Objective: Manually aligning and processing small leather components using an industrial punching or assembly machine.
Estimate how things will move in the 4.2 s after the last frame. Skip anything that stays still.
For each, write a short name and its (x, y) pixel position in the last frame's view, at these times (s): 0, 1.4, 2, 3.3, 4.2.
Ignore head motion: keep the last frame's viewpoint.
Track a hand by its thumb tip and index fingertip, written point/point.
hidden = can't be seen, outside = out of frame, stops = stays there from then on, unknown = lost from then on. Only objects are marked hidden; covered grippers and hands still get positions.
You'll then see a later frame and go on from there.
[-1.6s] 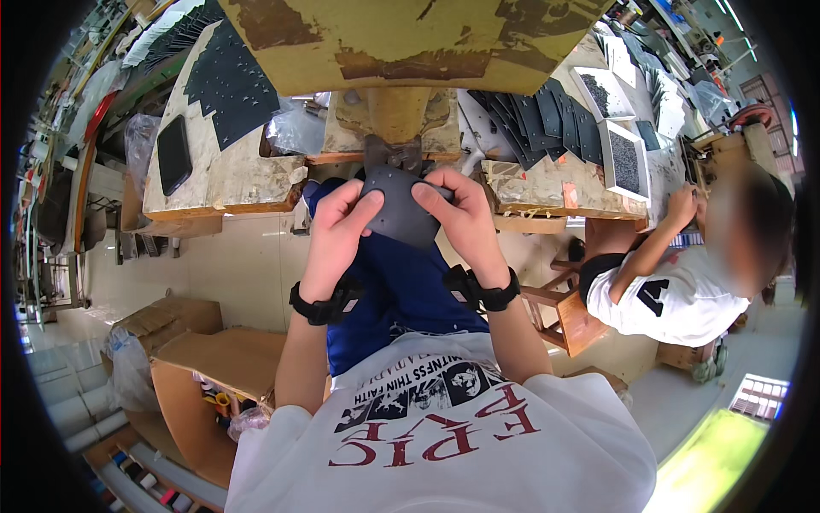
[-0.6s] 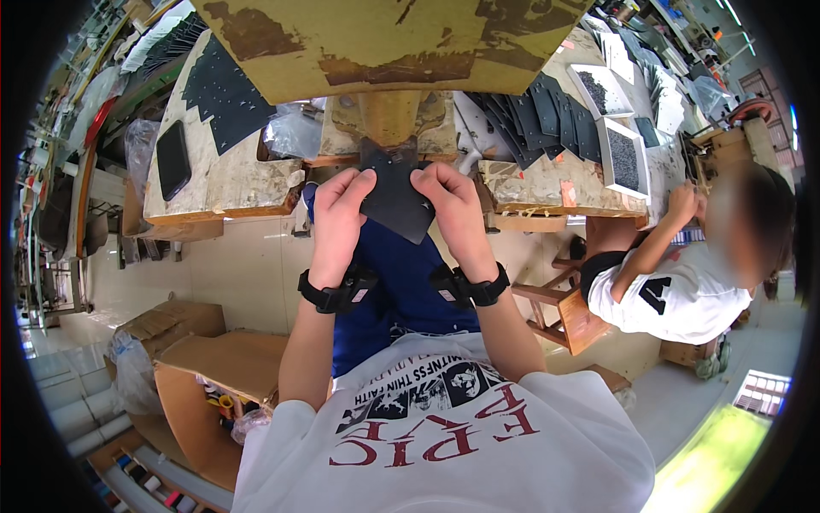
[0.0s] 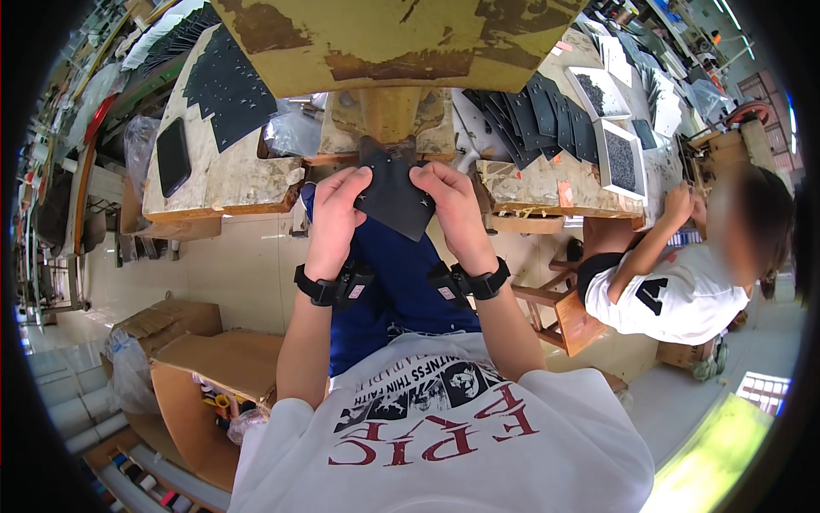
black studded leather piece: (395, 196) (396, 225) (393, 197) (391, 200) (208, 126)
left hand: (365, 168)/(372, 187) (375, 205)/(377, 218) (369, 164)/(378, 180) (368, 169)/(375, 182) (194, 148)/(194, 156)
right hand: (416, 171)/(416, 191) (412, 207)/(422, 224) (412, 173)/(420, 199) (412, 175)/(418, 203) (572, 160)/(589, 144)

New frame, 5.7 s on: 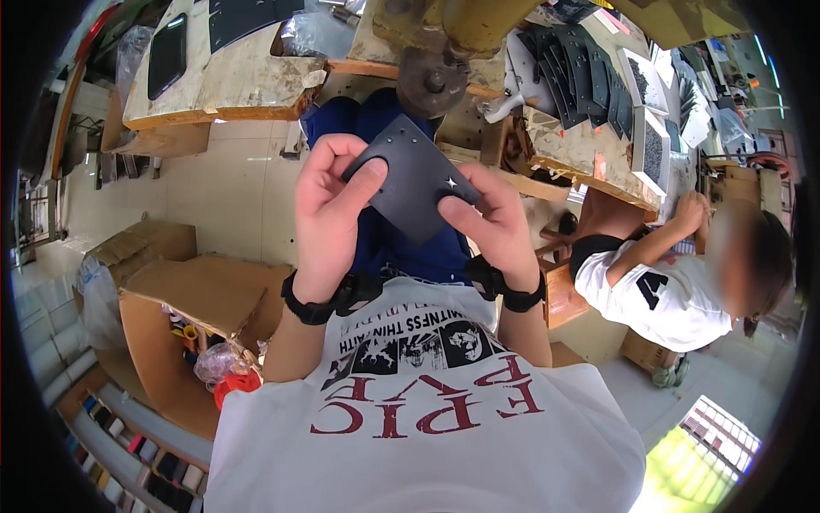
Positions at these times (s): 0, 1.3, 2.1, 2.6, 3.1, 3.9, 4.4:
black studded leather piece: (410, 180) (424, 125) (424, 123) (424, 123) (425, 122) (420, 135) (434, 144)
left hand: (379, 164)/(372, 157) (411, 96)/(394, 124) (406, 88)/(404, 116) (405, 87)/(413, 111) (406, 83)/(412, 110) (406, 110)/(401, 127) (411, 127)/(407, 135)
right hand: (446, 205)/(439, 176) (454, 99)/(451, 120) (455, 89)/(447, 116) (460, 87)/(446, 111) (468, 86)/(447, 106) (453, 120)/(450, 125) (458, 130)/(462, 135)

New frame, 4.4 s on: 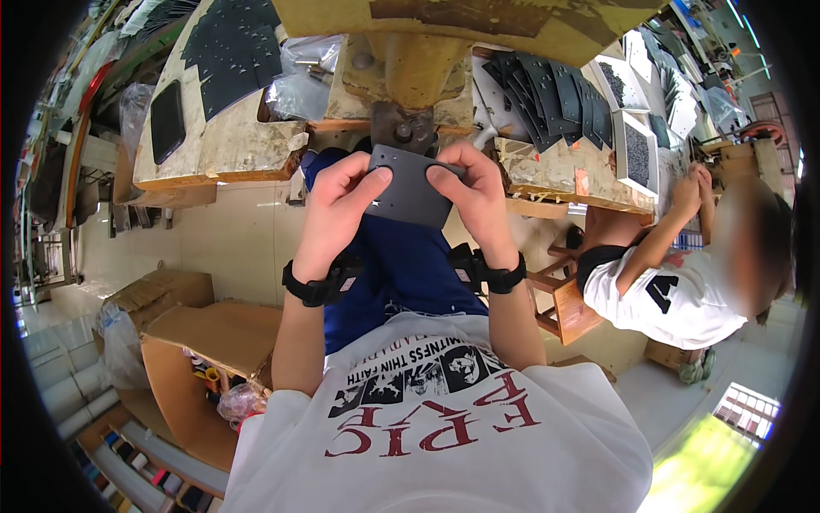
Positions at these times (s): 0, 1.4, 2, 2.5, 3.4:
black studded leather piece: (411, 187) (408, 171) (406, 171) (408, 168) (418, 186)
left hand: (388, 175)/(386, 182) (377, 137)/(372, 169) (378, 135)/(375, 166) (374, 133)/(382, 156) (378, 167)/(380, 186)
right hand: (431, 171)/(437, 174) (424, 140)/(432, 165) (426, 137)/(431, 164) (428, 134)/(429, 157) (443, 161)/(440, 173)

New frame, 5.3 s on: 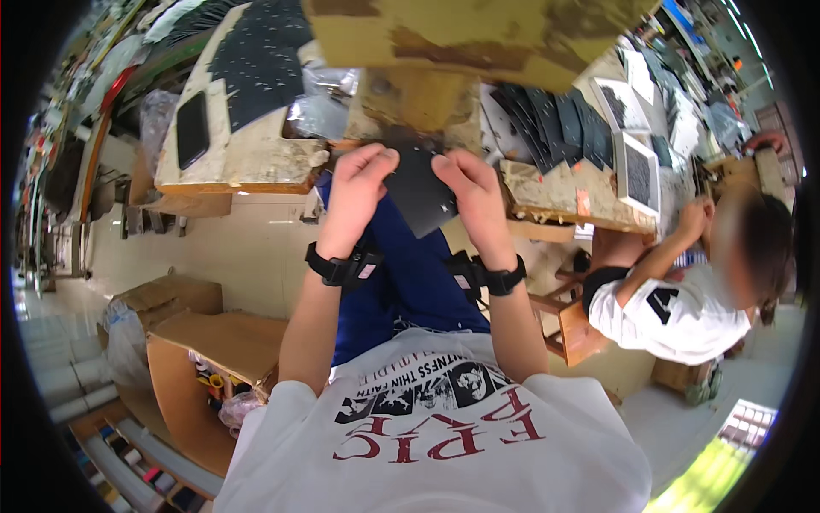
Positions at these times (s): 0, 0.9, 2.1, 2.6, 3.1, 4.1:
black studded leather piece: (420, 190) (252, 80) (252, 80) (252, 80) (252, 80) hidden
left hand: (394, 152)/(391, 173) (257, 124)/(255, 126) (302, 130)/(265, 94) (296, 127)/(263, 83) (284, 123)/(255, 87) (562, 150)/(545, 137)
right hand: (436, 159)/(443, 183) (414, 257)/(423, 264) (323, 239)/(325, 244) (320, 246)/(320, 252) (318, 249)/(320, 253) (327, 236)/(328, 235)

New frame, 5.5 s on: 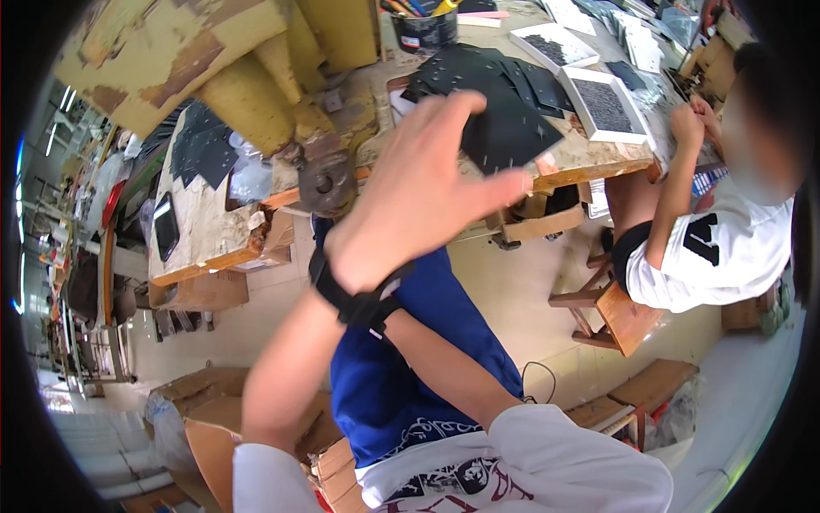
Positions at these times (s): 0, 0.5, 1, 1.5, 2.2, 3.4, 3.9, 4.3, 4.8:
black studded leather piece with white backing: (507, 133) (246, 348) (235, 347) (215, 369) (250, 346) (274, 319) (276, 316) (279, 314) (283, 309)
left hand: (516, 186)/(479, 106) (242, 395)/(250, 318) (220, 394)/(232, 320) (221, 399)/(205, 343) (237, 367)/(239, 315) (257, 347)/(274, 303) (259, 346)/(276, 299) (259, 345)/(279, 297) (262, 340)/(285, 294)
right hand: (319, 285)/(318, 280) (338, 290)/(345, 286) (338, 292)/(346, 287) (339, 298)/(346, 292) (337, 297)/(342, 290) (326, 299)/(330, 295) (303, 255)/(304, 268) (349, 203)/(345, 225) (356, 197)/(348, 215)

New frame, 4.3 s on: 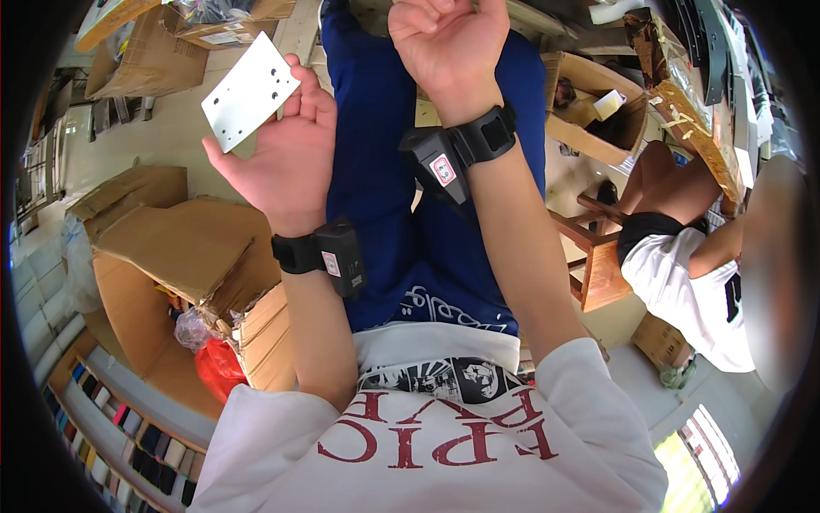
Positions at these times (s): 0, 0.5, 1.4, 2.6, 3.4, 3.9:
black studded leather piece with white backing: (250, 91) (261, 84) (320, 68) (314, 69) (299, 64) (279, 64)
left hand: (199, 143)/(262, 64) (207, 133)/(274, 59) (223, 111)/(350, 35) (241, 115)/(325, 32) (225, 93)/(323, 45) (239, 83)/(315, 49)
right hand: outside outside outside outside outside/(349, 6) (296, 39)/outside

